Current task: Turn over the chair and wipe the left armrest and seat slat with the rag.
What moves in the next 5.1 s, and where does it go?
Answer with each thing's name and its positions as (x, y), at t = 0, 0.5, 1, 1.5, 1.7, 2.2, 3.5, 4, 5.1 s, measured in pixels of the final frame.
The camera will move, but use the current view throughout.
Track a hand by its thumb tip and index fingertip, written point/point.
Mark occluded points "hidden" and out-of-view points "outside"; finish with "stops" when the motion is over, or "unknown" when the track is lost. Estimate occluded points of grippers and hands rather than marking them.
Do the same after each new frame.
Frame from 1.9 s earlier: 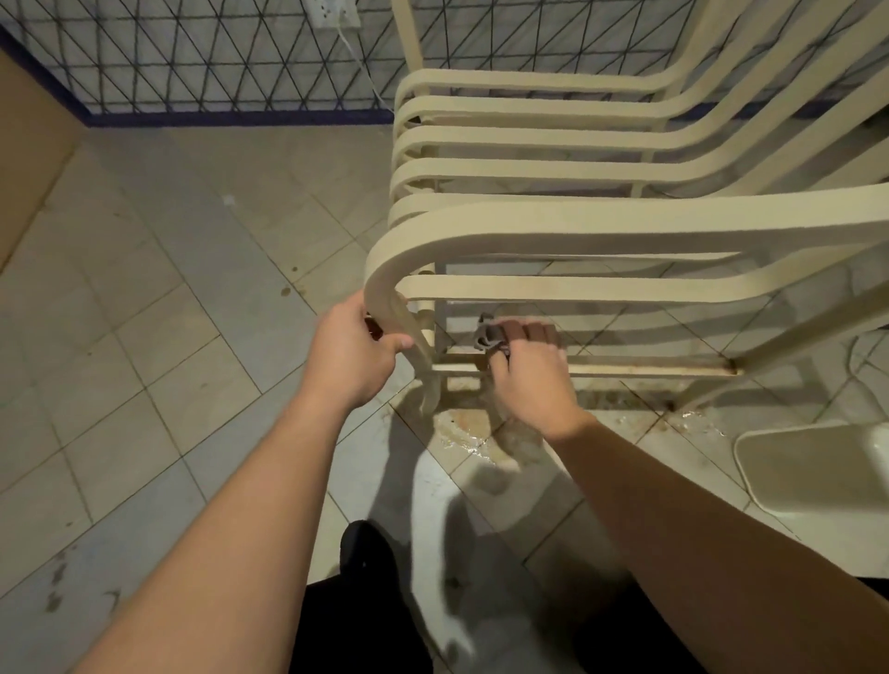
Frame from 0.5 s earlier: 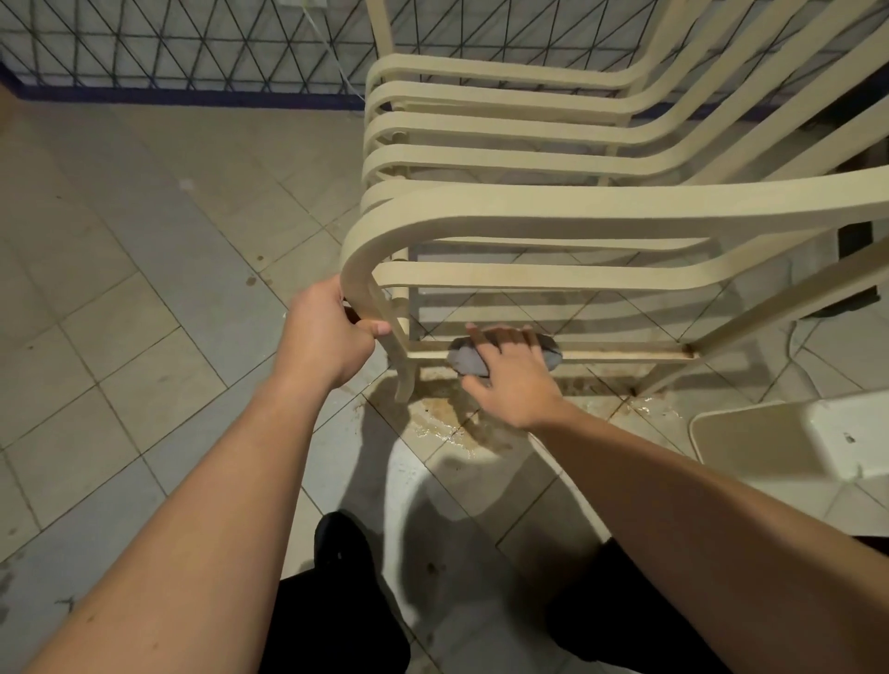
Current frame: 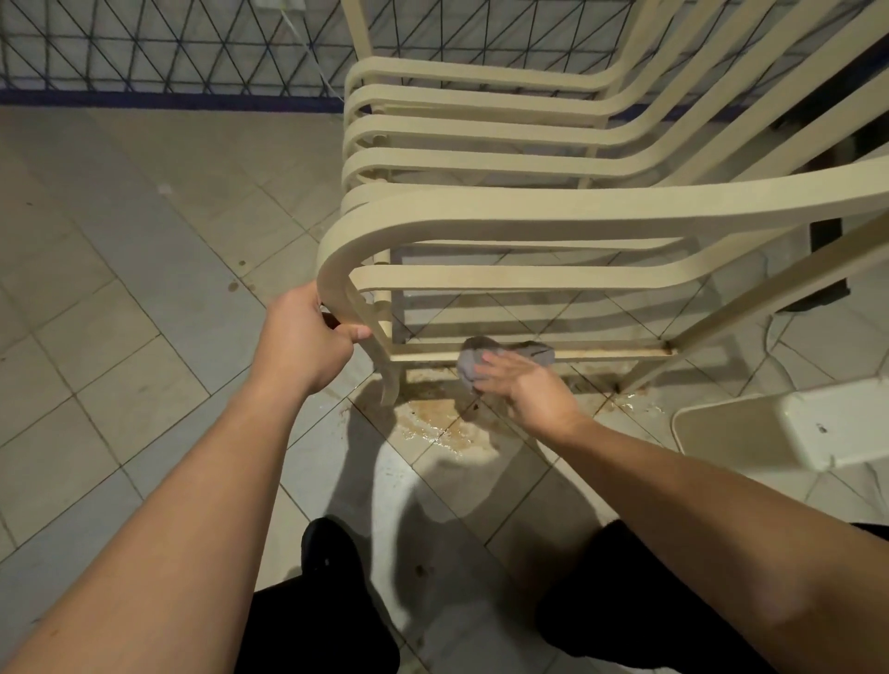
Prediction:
gray rag: (493, 356) (488, 346) (435, 351) (350, 311) (407, 392) (376, 391) (402, 376) (349, 334) (520, 365)
left hand: (364, 325)/(360, 312) (365, 324)/(362, 310) (368, 326)/(369, 307) (331, 339)/(346, 315) (344, 343)/(351, 318) (359, 325)/(357, 316) (356, 329)/(350, 302) (306, 329)/(317, 317) (495, 411)/(485, 340)
right hand: (514, 394)/(472, 376) (488, 364)/(463, 347) (439, 361)/(417, 338) (382, 333)/(352, 287) (437, 406)/(403, 374) (380, 383)/(384, 385) (434, 380)/(409, 365) (376, 360)/(354, 336) (552, 380)/(517, 350)

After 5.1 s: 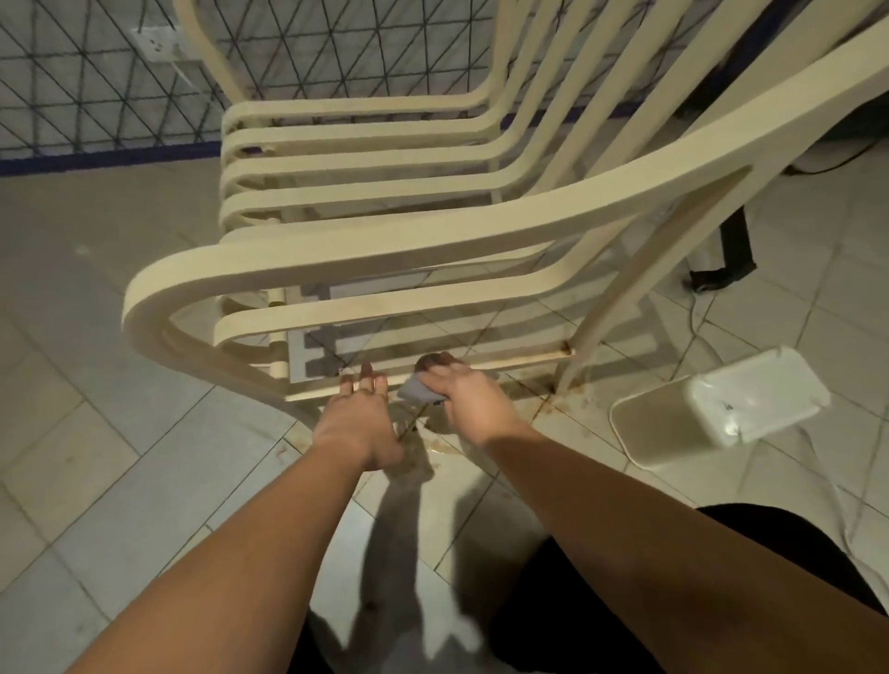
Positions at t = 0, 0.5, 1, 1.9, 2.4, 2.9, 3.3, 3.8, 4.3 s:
gray rag: (421, 388) (462, 363) (479, 348) (470, 366) (539, 361) (554, 413) (558, 325) (588, 305) (632, 241)
right hand: (454, 398)/(418, 373) (492, 388)/(466, 345) (499, 360)/(472, 332) (503, 392)/(470, 349) (550, 410)/(548, 347) (562, 422)/(553, 403) (552, 345)/(548, 341) (602, 312)/(592, 314) (654, 245)/(654, 240)

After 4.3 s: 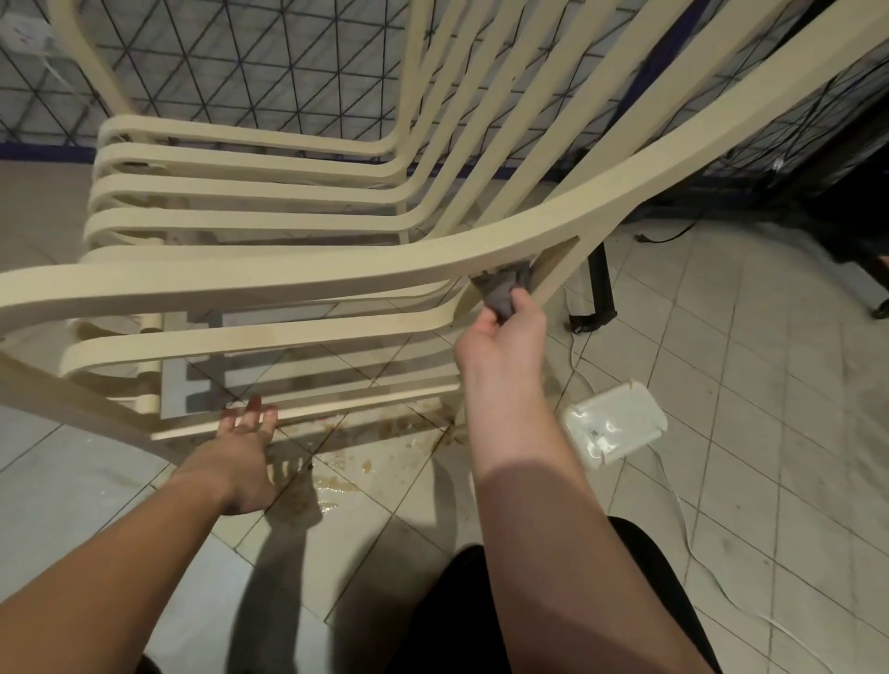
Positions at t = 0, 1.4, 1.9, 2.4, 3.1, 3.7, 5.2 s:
gray rag: (501, 288) (451, 399) (467, 394) (482, 389) (456, 396) (376, 387) (176, 432)
left hand: (270, 480)/(273, 400) (262, 485)/(272, 402) (258, 482)/(273, 402) (256, 483)/(269, 402) (262, 479)/(272, 402) (72, 507)/(93, 489) (47, 472)/(56, 457)
right hand: (518, 292)/(519, 288) (462, 395)/(469, 388) unknown

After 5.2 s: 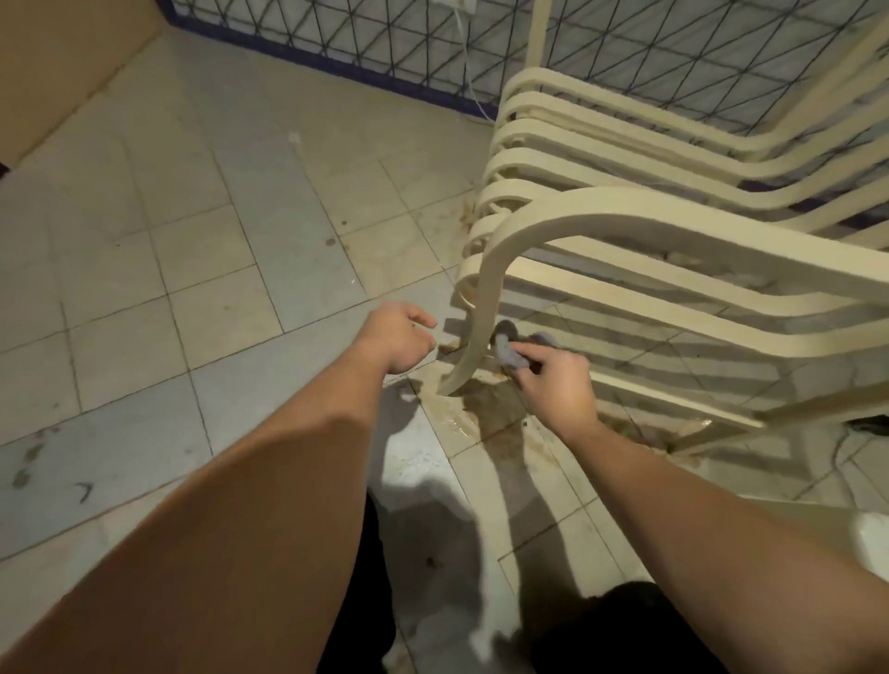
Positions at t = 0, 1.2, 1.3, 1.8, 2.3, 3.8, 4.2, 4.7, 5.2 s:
gray rag: (514, 352) (473, 367) (470, 373) (417, 413) (447, 378) (880, 343) outside (705, 371) (576, 359)
left hand: (431, 341)/(439, 333) (471, 370)/(467, 345) (465, 378)/(462, 356) (407, 415)/(412, 413) (438, 377)/(454, 381) (834, 336)/outside outside (697, 226)/(723, 204) (459, 304)/(463, 267)
right hand: (518, 365)/(509, 346) (487, 322)/(508, 334) (483, 332)/(506, 350) (474, 344)/(483, 337) (478, 347)/(487, 341) outside outside (738, 343)/(765, 341) (586, 358)/(582, 344)

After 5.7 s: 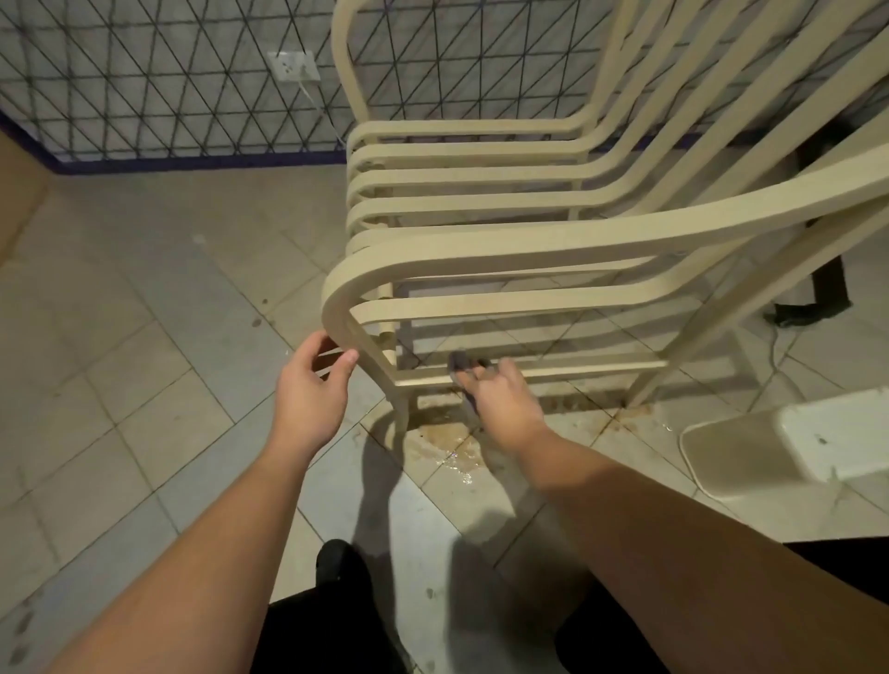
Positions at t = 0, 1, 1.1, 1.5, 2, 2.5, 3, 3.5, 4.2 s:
gray rag: (469, 375) (723, 307) (788, 270) (879, 283) (785, 376) (724, 400) (608, 434) (593, 339) (698, 342)
left hand: (352, 348)/(353, 326) (574, 367)/(604, 353) (633, 352)/(685, 347) (670, 211)/(699, 181) (795, 359)/(718, 300) (649, 295)/(665, 308) (672, 239)/(709, 241) (552, 128)/(598, 118) (542, 307)/(503, 303)
right hand: (493, 399)/(457, 362) (757, 302)/(773, 296) (837, 254)/(863, 248) outside (837, 353)/(792, 333) (751, 434)/(745, 355) (658, 359)/(646, 276) (648, 249)/(660, 288) (777, 265)/(781, 250)

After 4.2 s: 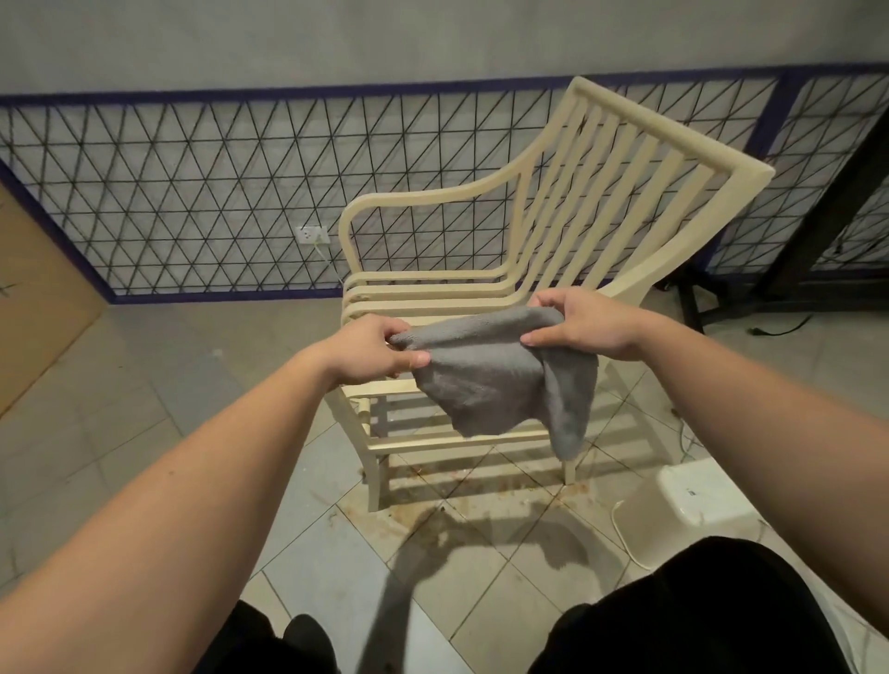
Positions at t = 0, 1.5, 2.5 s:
gray rag: (500, 375) (508, 365) (748, 440)
left hand: (428, 360)/(414, 362) (457, 335)/(454, 344) (716, 422)/(720, 430)
right hand: (519, 338)/(523, 333) (550, 302)/(542, 339) (783, 440)/(775, 439)

